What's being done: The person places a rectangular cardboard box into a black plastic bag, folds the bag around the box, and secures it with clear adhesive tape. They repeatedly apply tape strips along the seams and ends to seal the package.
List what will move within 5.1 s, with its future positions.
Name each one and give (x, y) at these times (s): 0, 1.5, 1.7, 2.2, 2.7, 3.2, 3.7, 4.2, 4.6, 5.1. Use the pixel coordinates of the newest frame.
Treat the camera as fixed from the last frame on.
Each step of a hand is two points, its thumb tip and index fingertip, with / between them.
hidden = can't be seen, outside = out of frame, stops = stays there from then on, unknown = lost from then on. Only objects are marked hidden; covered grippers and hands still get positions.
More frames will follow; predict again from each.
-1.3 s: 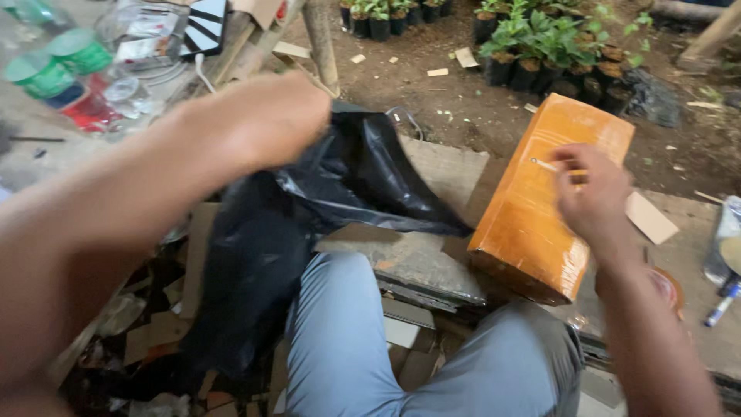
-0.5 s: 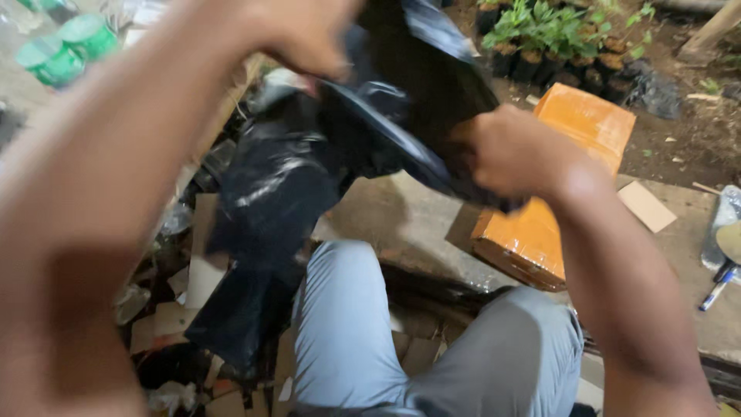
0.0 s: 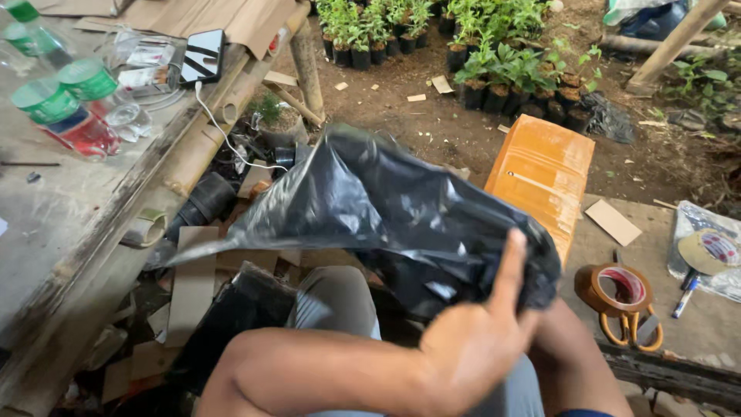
black plastic bag: (388, 214) (379, 187) (379, 196) (360, 220) (321, 221) (295, 260) (299, 229) (282, 204) (492, 299) (455, 270)
orange taped cardboard box: (538, 185) (532, 199) (533, 201) (525, 201) (525, 166) (619, 119) outside outside hidden hidden
left hand: (515, 317)/(534, 284) (346, 170)/(355, 136) (343, 180)/(374, 142) (357, 199)/(390, 168) (360, 218)/(392, 133) (395, 216)/(444, 76) (479, 209)/outside (375, 163)/(434, 4) (364, 266)/(393, 51) (421, 235)/(430, 103)
right hand: (442, 183)/(428, 148) (561, 198)/(554, 199) (560, 199)/(544, 203) (547, 203)/(532, 198) (576, 206)/(537, 166) (557, 211)/(564, 159) (588, 206)/(633, 118) (571, 208)/(683, 83) (598, 251)/(697, 76) (602, 212)/outside

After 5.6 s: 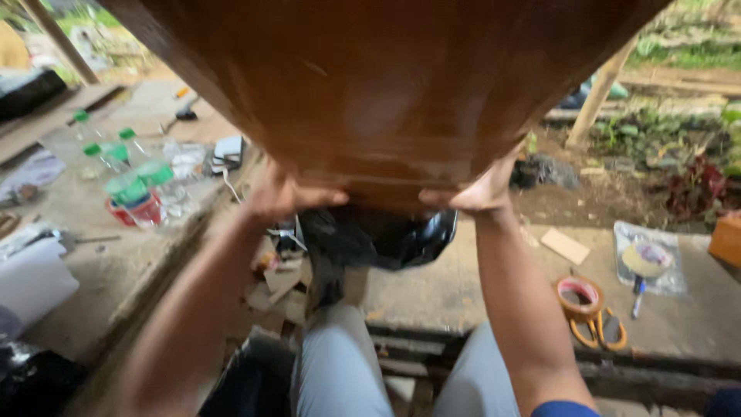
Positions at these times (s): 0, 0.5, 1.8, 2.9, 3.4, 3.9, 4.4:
black plastic bag: (370, 240) (365, 245) (410, 218) (417, 260) (418, 224) (432, 195) (406, 204)
orange taped cardboard box: (382, 87) (278, 93) (399, 100) (450, 185) (450, 161) (428, 149) (405, 136)
left hand: (348, 200)/(330, 128) (293, 199)/(273, 147) (355, 125)/(307, 27) (444, 223)/(472, 140) (445, 197)/(471, 142) (400, 193)/(414, 133) (386, 193)/(404, 128)
right hand: (432, 193)/(484, 101) (434, 218)/(445, 135) (539, 155)/(513, 77) (475, 207)/(470, 143) (512, 140)/(509, 139) unknown

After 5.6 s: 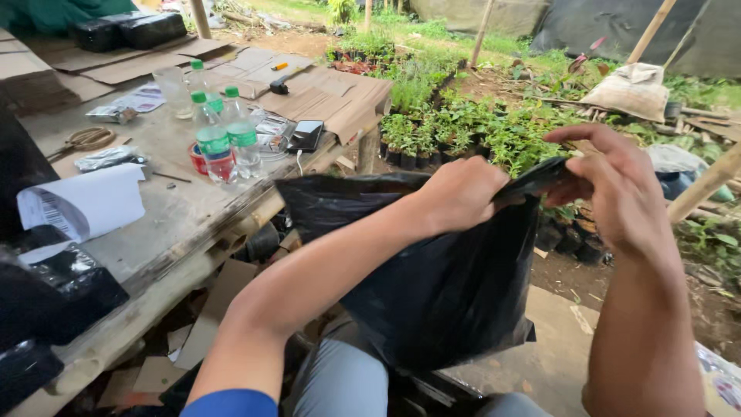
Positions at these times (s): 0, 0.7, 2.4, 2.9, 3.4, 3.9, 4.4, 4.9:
black plastic bag: (440, 278) (424, 245) (450, 269) (429, 268) (454, 267) (448, 243) (449, 264) (447, 262)
left hand: (515, 208)/(496, 194) (358, 168)/(351, 169) (315, 214)/(313, 196) (272, 196)/(264, 181) (423, 313)/(432, 296) (421, 273)/(420, 238) (421, 262)/(422, 242) (444, 268)/(450, 253)
right hand: (583, 163)/(559, 140) (604, 265)/(589, 258) unknown

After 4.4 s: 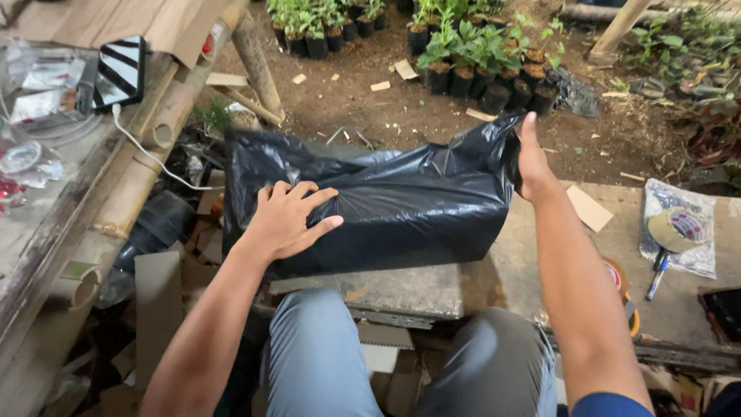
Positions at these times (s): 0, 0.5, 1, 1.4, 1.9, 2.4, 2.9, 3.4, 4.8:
black plastic bag: (376, 206) (372, 206) (371, 216) (365, 219) (363, 210) (363, 219) (376, 228) (378, 236) (363, 229)
left hand: (336, 226)/(332, 194) (368, 229)/(371, 202) (364, 232)/(377, 203) (283, 204)/(269, 169) (344, 244)/(340, 206) (347, 247)/(337, 203) (322, 238)/(334, 197) (265, 289)/(266, 272) (262, 220)/(283, 196)
right hand: (531, 119)/(495, 134) (471, 177)/(477, 155) (422, 243)/(419, 196) (406, 247)/(401, 199) (464, 160)/(458, 115) (477, 286)/(500, 285) (380, 224)/(370, 213) (503, 252)/(466, 216) (477, 265)/(442, 249)

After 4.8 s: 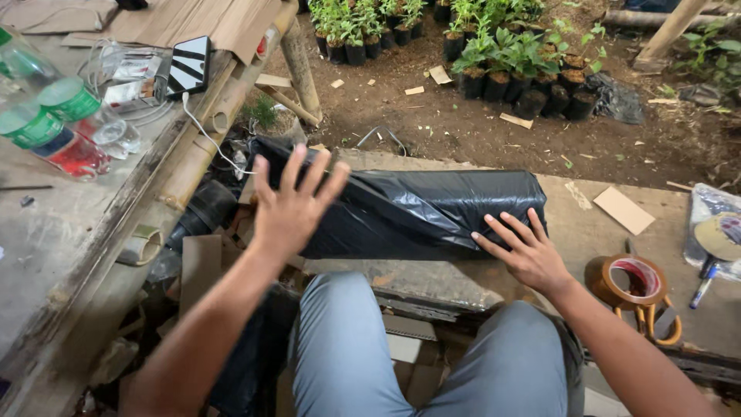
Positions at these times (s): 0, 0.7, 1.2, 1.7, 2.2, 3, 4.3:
black plastic bag: (399, 212) (411, 214) (405, 204) (407, 214) (422, 231) (417, 232) (424, 235)
left hand: (313, 196)/(331, 175) (363, 207)/(345, 202) (349, 220)/(300, 174) (333, 217)/(317, 217) (355, 209)/(319, 207) (407, 226)/(390, 196) (315, 208)/(329, 196)
right hand: (511, 255)/(476, 236) (510, 257)/(482, 230) (493, 202)/(523, 153) (502, 212)/(508, 206) (480, 214)/(494, 158) (433, 222)/(426, 208) (556, 238)/(543, 228)

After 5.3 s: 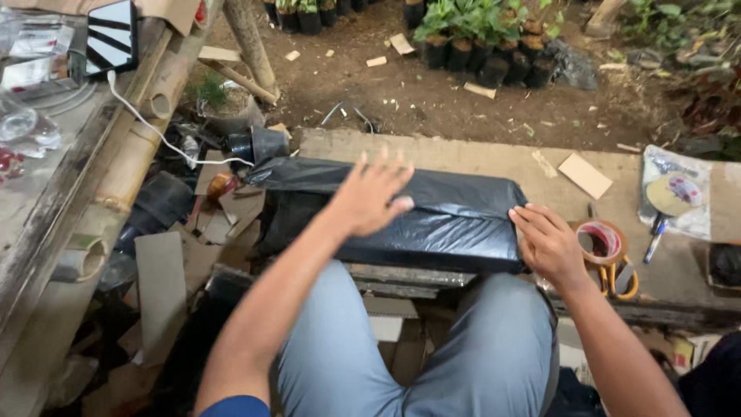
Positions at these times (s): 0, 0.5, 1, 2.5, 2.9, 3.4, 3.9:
black plastic bag: (391, 217) (389, 206) (410, 206) (424, 192) (418, 176) stops
roll of clear tape: (674, 193) (674, 193) (674, 193) (692, 144) (492, 183) (473, 191) (488, 180)
left hand: (409, 206)/(405, 172) (416, 221)/(400, 176) (312, 198)/(331, 180) (421, 200)/(414, 168) (436, 237)/(437, 173) (435, 224)/(426, 171) (464, 224)/(455, 190)
right hand: (524, 235)/(513, 216) (474, 221)/(490, 180) (434, 224)/(438, 186) (686, 181)/(689, 167) (519, 203)/(503, 191) (466, 238)/(481, 207) (461, 239)/(471, 207)

